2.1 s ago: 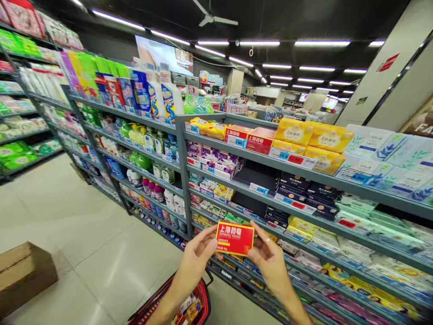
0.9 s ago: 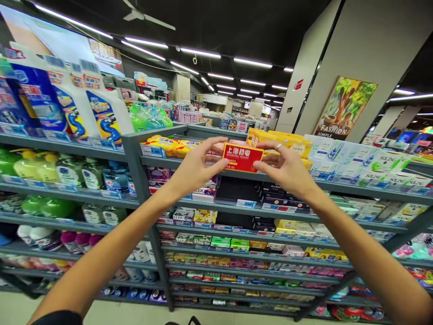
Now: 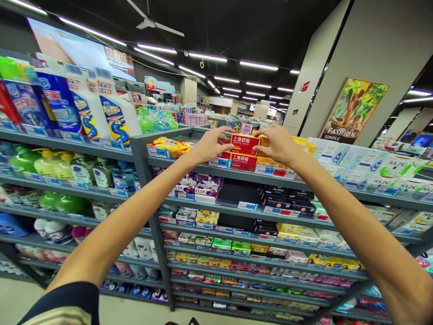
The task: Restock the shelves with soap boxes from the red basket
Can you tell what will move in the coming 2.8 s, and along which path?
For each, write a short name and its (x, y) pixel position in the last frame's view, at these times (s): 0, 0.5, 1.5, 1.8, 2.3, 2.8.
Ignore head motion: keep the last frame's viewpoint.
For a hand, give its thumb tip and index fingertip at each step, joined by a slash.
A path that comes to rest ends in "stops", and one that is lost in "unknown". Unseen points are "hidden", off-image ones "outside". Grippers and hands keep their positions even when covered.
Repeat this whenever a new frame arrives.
left hand: (233, 147)/(235, 133) (235, 151)/(236, 134) (233, 154)/(236, 133) (233, 153)/(235, 131) (225, 148)/(227, 125) (208, 159)/(210, 156)
right hand: (253, 148)/(252, 139) (254, 149)/(251, 138) (255, 155)/(250, 136) (255, 157)/(251, 136) (257, 151)/(256, 131) (227, 160)/(229, 158)

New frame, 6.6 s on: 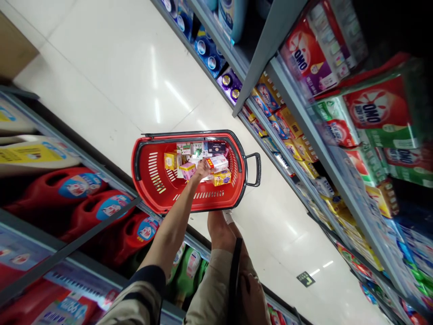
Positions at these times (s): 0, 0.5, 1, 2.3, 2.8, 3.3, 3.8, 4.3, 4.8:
right hand: (243, 275)/(239, 272) (239, 324)/(233, 306) unknown

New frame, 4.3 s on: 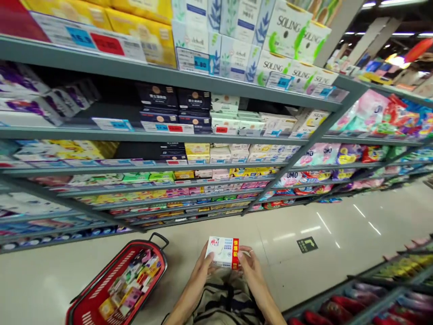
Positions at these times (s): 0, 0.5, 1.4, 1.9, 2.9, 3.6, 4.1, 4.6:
white soap pack with red stripe: (223, 252) (257, 253) (259, 269) (155, 315) (194, 223) (198, 226) (199, 223) (200, 218)
left hand: (214, 249)/(213, 240) (246, 259)/(233, 252) (249, 274)/(233, 261) (144, 319)/(150, 293) (190, 226)/(188, 222) (196, 226)/(196, 225) (197, 227)/(196, 221) (198, 222)/(198, 217)
right hand: (241, 250)/(239, 248) (274, 247)/(265, 247) (273, 255)/(263, 256) (177, 299)/(181, 291) (202, 224)/(202, 221) (201, 226)/(202, 224) (201, 225)/(203, 219) (203, 219)/(204, 214)

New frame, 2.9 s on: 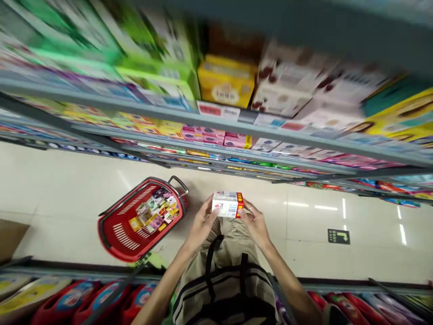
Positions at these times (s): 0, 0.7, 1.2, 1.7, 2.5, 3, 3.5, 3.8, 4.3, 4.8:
white soap pack with red stripe: (227, 204) (224, 184) (225, 179) (227, 174) (228, 172) stops
left hand: (220, 206)/(217, 192) (222, 183)/(222, 181) (223, 183)/(222, 176) (224, 178)/(225, 172) (224, 176)/(226, 170) (225, 176)/(226, 168) (225, 176)/(226, 170) (225, 176)/(227, 170) (222, 174)/(222, 172) (223, 172)/(223, 171)
right hand: (239, 208)/(238, 197) (228, 185)/(229, 182) (227, 183)/(230, 177) (230, 177)/(232, 171) (228, 176)/(232, 171) (229, 175)/(231, 169) (229, 175)/(230, 168) (228, 174)/(227, 170) (230, 175)/(230, 173) (230, 174)/(230, 173)

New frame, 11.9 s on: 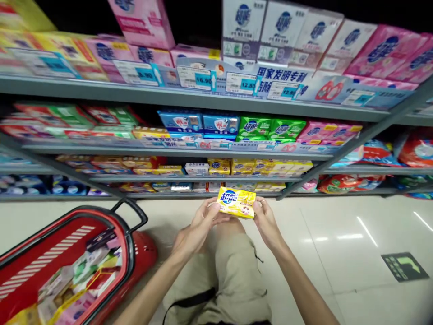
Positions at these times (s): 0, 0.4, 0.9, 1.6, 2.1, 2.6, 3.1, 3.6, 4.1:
yellow soap pack with blue logo: (236, 202) (227, 198) (216, 181) (217, 187) (216, 166) (218, 163) stops
left hand: (220, 203)/(221, 200) (215, 197)/(216, 198) (209, 180)/(206, 182) (216, 185)/(209, 185) (210, 170)/(208, 166) (211, 164)/(210, 165) (212, 164)/(210, 165) (212, 164)/(210, 163) (235, 182)/(234, 181)
right hand: (253, 201)/(253, 201) (242, 193)/(243, 194) (229, 178)/(228, 176) (228, 186)/(227, 179) (225, 172)/(224, 160) (226, 168)/(226, 163) (226, 168)/(226, 161) (226, 169)/(226, 160) (260, 179)/(259, 176)

